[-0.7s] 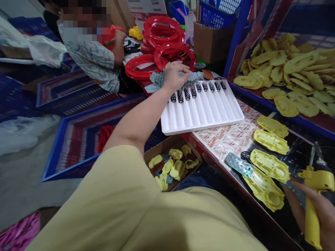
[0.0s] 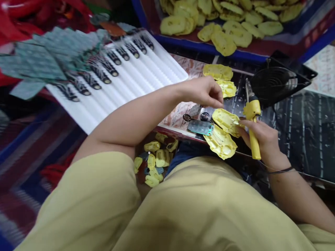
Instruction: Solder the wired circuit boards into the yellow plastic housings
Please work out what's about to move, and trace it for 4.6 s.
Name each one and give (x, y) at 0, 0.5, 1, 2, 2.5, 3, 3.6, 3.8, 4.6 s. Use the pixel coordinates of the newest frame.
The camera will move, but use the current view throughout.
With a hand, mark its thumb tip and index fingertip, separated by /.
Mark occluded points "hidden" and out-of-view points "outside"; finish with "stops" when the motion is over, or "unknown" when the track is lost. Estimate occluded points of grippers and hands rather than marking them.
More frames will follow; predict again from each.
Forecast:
yellow soldering iron: (253, 120) (287, 156) (275, 154) (273, 153) (281, 149) (281, 154) (280, 159) (273, 160) (275, 159)
left hand: (220, 109)/(217, 106) (225, 118)/(227, 121) (225, 117)/(226, 120) (224, 118)/(227, 121) (226, 119)/(227, 122) (223, 117)/(222, 117) (222, 121)/(223, 123) stops
right hand: (237, 126)/(236, 123) (277, 155)/(301, 143) (263, 150)/(272, 142) (260, 150)/(269, 154) (268, 148)/(278, 139) unknown

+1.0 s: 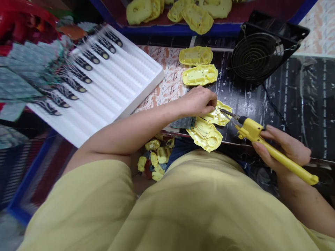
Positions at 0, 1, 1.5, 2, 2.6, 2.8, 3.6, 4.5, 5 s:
yellow soldering iron: (262, 142) (259, 141) (270, 136) (269, 141) (268, 147) (261, 149) (264, 147) (291, 143) (290, 137)
yellow plastic housing: (217, 113) (217, 112) (217, 113) (215, 112) (216, 112) (217, 112) (217, 113) (209, 108) hidden
green wired circuit board: hidden hidden hidden hidden hidden (181, 102) (181, 102) (187, 113) hidden
left hand: (209, 108)/(212, 110) (209, 108)/(213, 111) (210, 109)/(214, 111) (206, 108)/(206, 108) (206, 112)/(209, 113) (206, 111)/(210, 113) (207, 110)/(211, 113) (186, 131)/(198, 118) unknown
right hand: (249, 139)/(256, 130) (246, 139)/(254, 143) (256, 135)/(265, 125) unknown

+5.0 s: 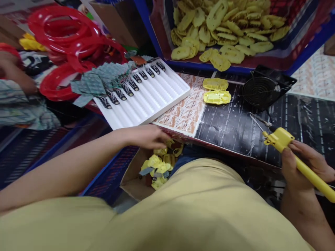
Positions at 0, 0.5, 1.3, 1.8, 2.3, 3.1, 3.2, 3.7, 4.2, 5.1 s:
yellow soldering iron: (289, 151) (266, 136) hidden hidden (235, 116) (276, 162) (266, 158) (261, 162) (271, 163) (272, 165)
yellow plastic housing: (217, 97) (220, 110) hidden hidden (221, 132) (224, 134) stops
yellow plastic housing: (215, 84) (217, 94) (223, 113) stops
green wired circuit board: hidden hidden hidden (137, 67) (162, 86) (200, 114) (200, 114) hidden hidden (200, 114)
right hand: (277, 146)/(292, 140) (250, 139)/(248, 131) unknown

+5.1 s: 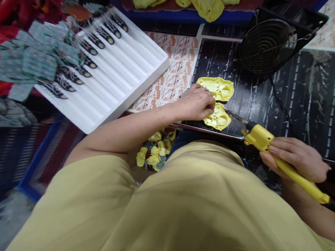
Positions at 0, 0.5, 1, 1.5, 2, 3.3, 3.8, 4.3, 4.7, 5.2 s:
yellow soldering iron: (270, 149) (263, 149) (268, 150) (263, 151) (255, 150) (274, 143) (249, 99) (231, 82) (234, 79) (249, 89)
yellow plastic housing: (216, 89) (216, 89) (216, 89) (216, 89) (216, 89) (216, 89) (216, 89) (219, 90) (221, 91) (221, 99)
green wired circuit board: (185, 93) (185, 93) (185, 93) (184, 95) (183, 96) (184, 95) (189, 106) stops
green wired circuit board: hidden hidden hidden hidden hidden hidden hidden hidden (11, 24) (184, 98)
left hand: (210, 110)/(208, 113) (210, 110)/(208, 114) (210, 109)/(209, 113) (210, 107)/(211, 109) (207, 114)/(208, 118) (208, 114)/(207, 118) (213, 121)/(216, 110) (115, 49)/(112, 34) outside (211, 91)/(212, 88)
right hand: (255, 149)/(259, 151) (251, 149)/(256, 149) (253, 151)/(258, 152) (253, 152)/(256, 154) (245, 151)/(248, 153) (262, 145)/(264, 143) (235, 109)/(231, 99) (220, 98)/(220, 90) (223, 98)/(221, 88) (230, 100)/(230, 95)

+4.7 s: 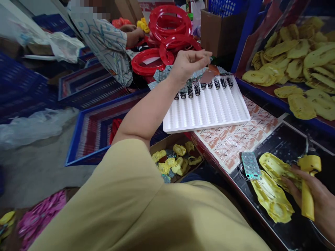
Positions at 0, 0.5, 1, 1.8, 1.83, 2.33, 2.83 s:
yellow soldering iron: (308, 178) (331, 206) outside outside outside outside outside
yellow plastic housing: (277, 169) (281, 180) (278, 181) stops
green wired circuit board: (196, 74) (247, 155) (243, 161) hidden hidden hidden (242, 160)
left hand: (212, 62)/(213, 68) (278, 170)/(280, 169) (274, 169)/(273, 173) (275, 170)/(273, 174) (275, 170)/(273, 174) (272, 171)/(272, 175) (270, 171)/(270, 173)
right hand: (284, 183)/(286, 172) (298, 196)/(299, 191) unknown

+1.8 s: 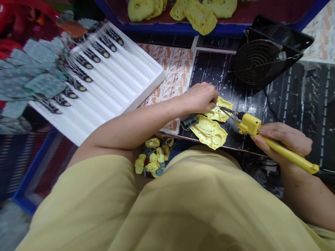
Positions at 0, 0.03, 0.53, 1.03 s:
yellow soldering iron: (262, 136) (262, 136) (265, 141) (257, 141)
right hand: (248, 133)/(257, 138) (248, 133)/(257, 137) (253, 138)/(260, 139) (242, 140)/(251, 143)

